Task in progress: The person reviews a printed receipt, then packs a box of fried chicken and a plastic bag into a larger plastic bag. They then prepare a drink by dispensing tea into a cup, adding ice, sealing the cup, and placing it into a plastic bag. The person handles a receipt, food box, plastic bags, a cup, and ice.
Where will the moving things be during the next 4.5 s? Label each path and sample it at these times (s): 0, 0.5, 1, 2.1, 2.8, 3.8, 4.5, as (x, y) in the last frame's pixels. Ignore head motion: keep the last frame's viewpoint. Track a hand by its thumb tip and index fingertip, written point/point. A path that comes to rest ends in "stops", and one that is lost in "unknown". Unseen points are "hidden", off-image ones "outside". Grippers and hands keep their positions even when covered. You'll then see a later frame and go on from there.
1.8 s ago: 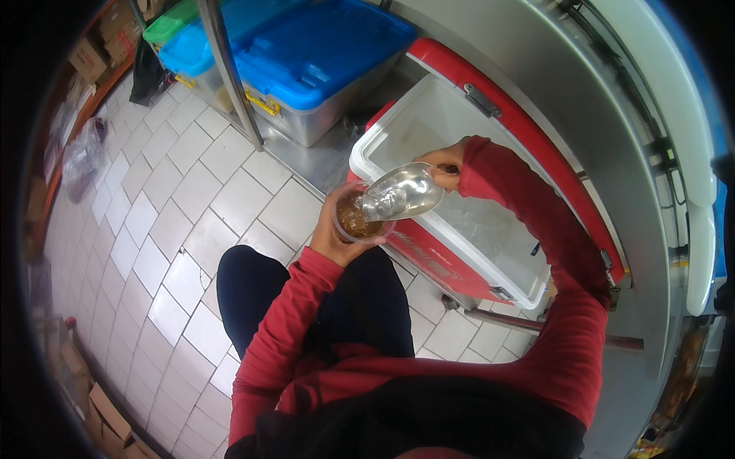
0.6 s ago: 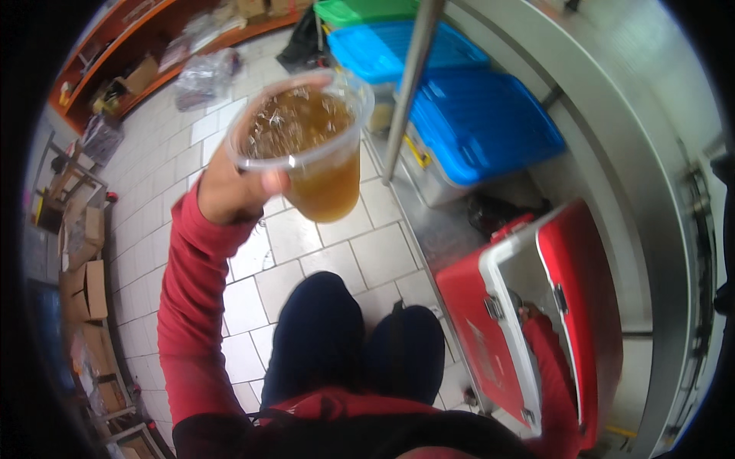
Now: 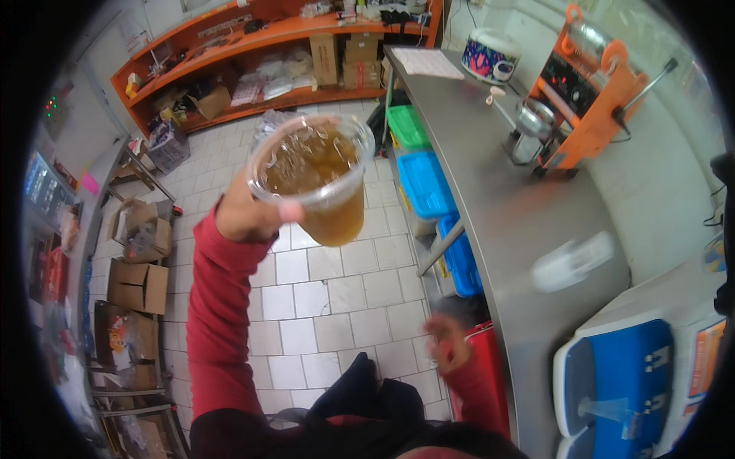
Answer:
clear plastic cup of iced tea: (316, 174) (124, 279) (336, 33) (529, 71) (538, 112) hidden hidden
cup sealer lever with black grip: (655, 80) (655, 80) (655, 80) (655, 80) hidden (652, 55) hidden
left hand: (301, 222)/(329, 124) (199, 398)/(196, 198) (361, 107)/(334, 42) (515, 93)/(527, 76) (480, 115)/(499, 127) (582, 55)/(592, 51) (589, 63)/(599, 51)
right hand: (432, 351)/(433, 328) (302, 188)/(165, 147) (444, 51)/(412, 8) (515, 80)/(560, 75) (523, 121)/(559, 119) (662, 68)/(664, 69) (678, 78)/(678, 86)

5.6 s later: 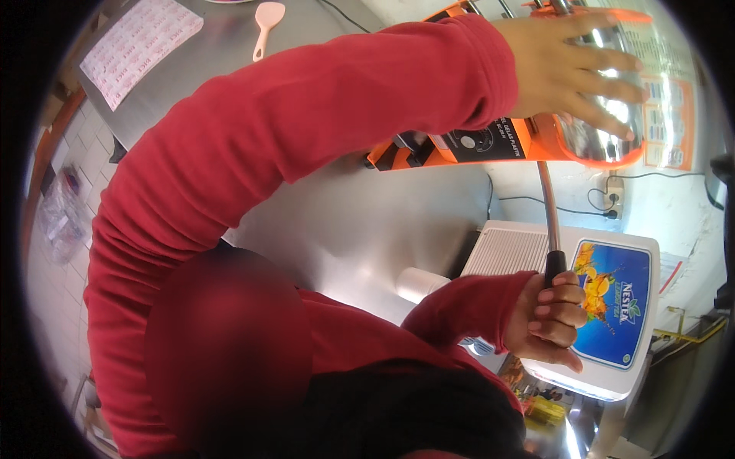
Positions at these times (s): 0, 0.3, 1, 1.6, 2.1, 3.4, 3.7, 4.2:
clear plastic cup of iced tea: hidden hidden hidden hidden (389, 128) (366, 234) outside outside
cup sealer's sliding metal tray: hidden hidden hidden hidden (494, 210) (454, 256) (407, 450) hidden
cup sealer lever with black grip: (555, 250) (561, 257) (662, 168) (648, 136) (633, 109) (633, 109) hidden hidden
left hand: (562, 90)/(627, 127) (569, 93)/(630, 127) (544, 91)/(612, 124) (542, 97)/(611, 131) (532, 78)/(612, 125) (385, 260)/(374, 281) unknown
right hand: (575, 369)/(537, 327) (572, 361)/(532, 324) (700, 195)/(688, 178) (367, 152)/(359, 134) (347, 193)/(344, 165) (339, 176)/(320, 166) (222, 267)/(210, 283) (174, 434)/(182, 432)

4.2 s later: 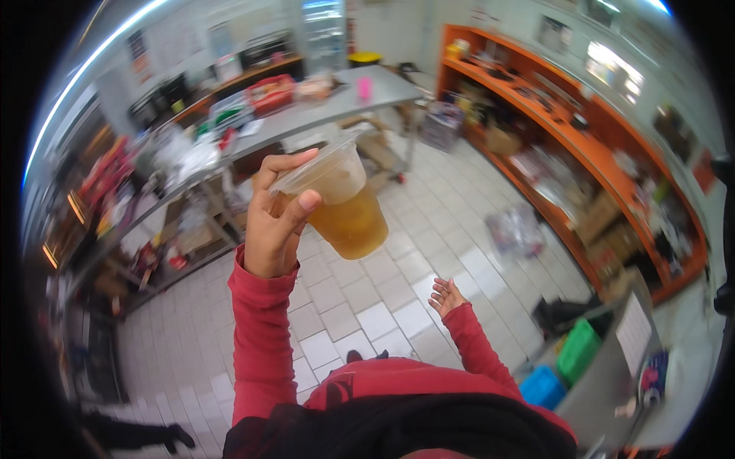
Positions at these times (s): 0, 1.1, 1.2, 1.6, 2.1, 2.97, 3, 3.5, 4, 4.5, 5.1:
clear plastic cup of iced tea: (333, 197) (178, 214) (179, 219) (178, 174) (212, 136) (225, 135) stops
small clear plastic bag: hidden (252, 128) (252, 128) (252, 128) (252, 128) (252, 128) (252, 128) (252, 128) (244, 117) (241, 100) (223, 117)
left hand: (315, 195)/(308, 155) (179, 208)/(168, 216) (179, 212)/(168, 221) (186, 175)/(172, 175) (217, 140)/(206, 134) (229, 140)/(218, 133) (228, 139)/(217, 133) (248, 138)/(250, 131) (250, 129)/(260, 135) (222, 113)/(246, 116) (210, 124)/(212, 126)
right hand: (450, 280)/(434, 283) (270, 204)/(277, 208) (243, 181)/(246, 187) (256, 135)/(256, 134) (263, 140)/(265, 136) (261, 135)/(263, 132) (261, 135)/(263, 132) (261, 140)/(262, 137) (251, 114)/(253, 116) (260, 79)/(260, 86) (237, 97)/(239, 101)

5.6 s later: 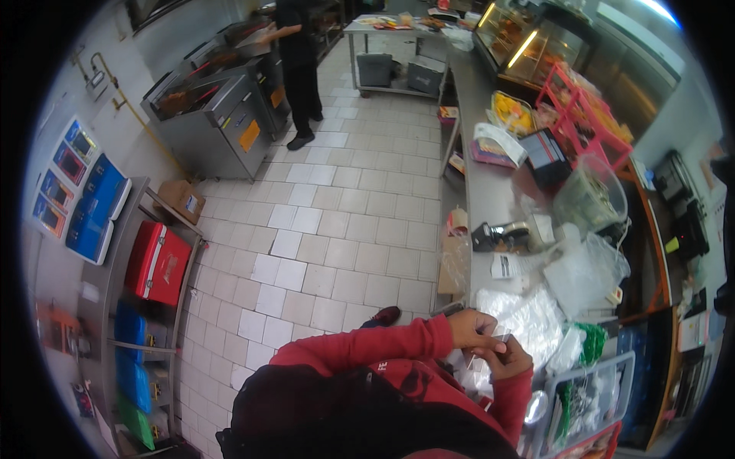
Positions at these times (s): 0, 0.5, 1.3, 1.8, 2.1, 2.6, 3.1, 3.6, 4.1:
small clear plastic bag: (488, 350) (458, 268) (477, 263) (464, 267) (469, 282) (474, 296) (486, 299) (506, 336) (529, 367)
left hand: (499, 347)/(483, 340) (451, 259)/(451, 258) (457, 254)/(473, 240) (461, 255)/(467, 238) (462, 272)/(473, 256) (471, 293)/(485, 277) (480, 266)/(486, 274) (488, 327)/(489, 318) (502, 365)/(509, 352)
right hand: (480, 350)/(492, 347) (451, 269)/(466, 271) (474, 282)/(475, 288) (467, 275)/(469, 277) (473, 291)/(479, 281) (479, 309)/(489, 293) (492, 321)/(494, 314) (528, 351)/(517, 348) (547, 377)/(534, 375)

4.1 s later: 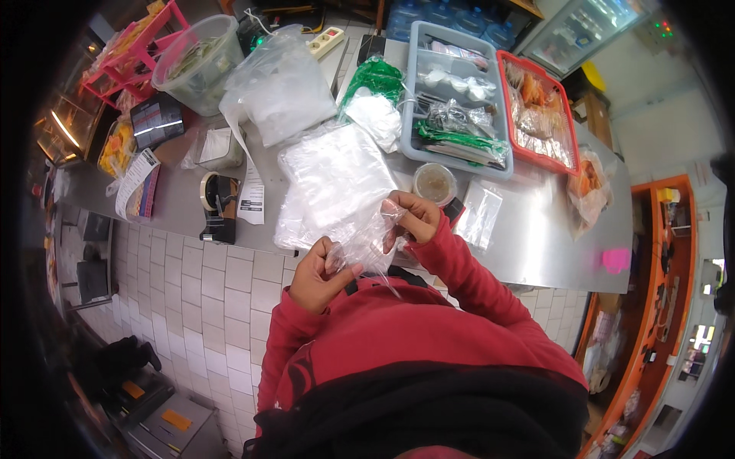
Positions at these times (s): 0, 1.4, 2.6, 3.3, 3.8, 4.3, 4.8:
clear plastic cup of iced tea: (434, 185) (434, 185) (431, 185) (371, 252) (361, 237) (365, 241) (370, 260)
small clear plastic bag: (365, 239) (379, 208) (345, 245) (349, 263) (357, 246) (366, 244) (367, 255)
left hand: (356, 270)/(341, 259) (354, 215)/(347, 227) (320, 238)/(320, 218) (333, 221)/(350, 222) (317, 239)/(332, 230) (342, 257)/(334, 239) (357, 242)/(354, 240)
right hand: (389, 204)/(382, 219) (389, 201)/(406, 197) (419, 204)/(436, 155) (383, 272)/(360, 211) (395, 243)/(387, 227) (400, 232)/(392, 226) (374, 244)/(367, 234)

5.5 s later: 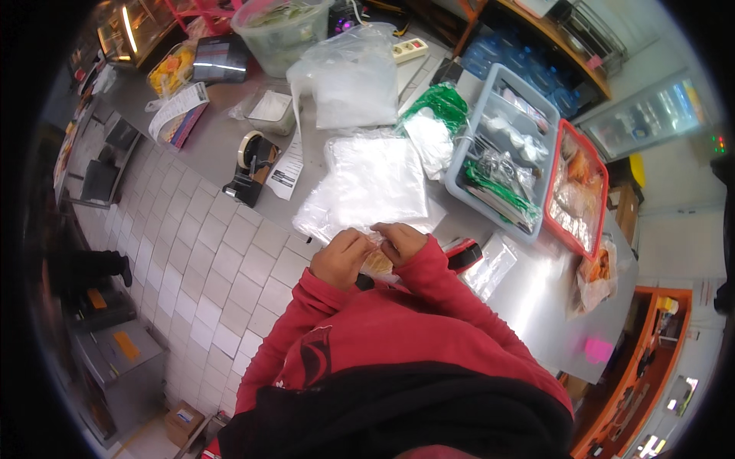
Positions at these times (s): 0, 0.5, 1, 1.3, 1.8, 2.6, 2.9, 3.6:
clear plastic cup of iced tea: (377, 259) (377, 246) (215, 258) (145, 263) (125, 200) (140, 113) hidden hidden
small clear plastic bag: (376, 255) (378, 248) (214, 251) (144, 261) (123, 200) (136, 114) stops
left hand: (369, 250)/(370, 248) (350, 261)/(345, 261) (204, 262)/(200, 259) (138, 261)/(135, 261) (116, 213)/(115, 209) (128, 121)/(132, 113) (130, 126)/(135, 120) (132, 124)/(137, 113)
right hand: (382, 243)/(378, 225) (410, 214)/(417, 215) (219, 231)/(217, 221) (148, 253)/(150, 246) (116, 193)/(115, 191) (131, 119)/(133, 115) stops

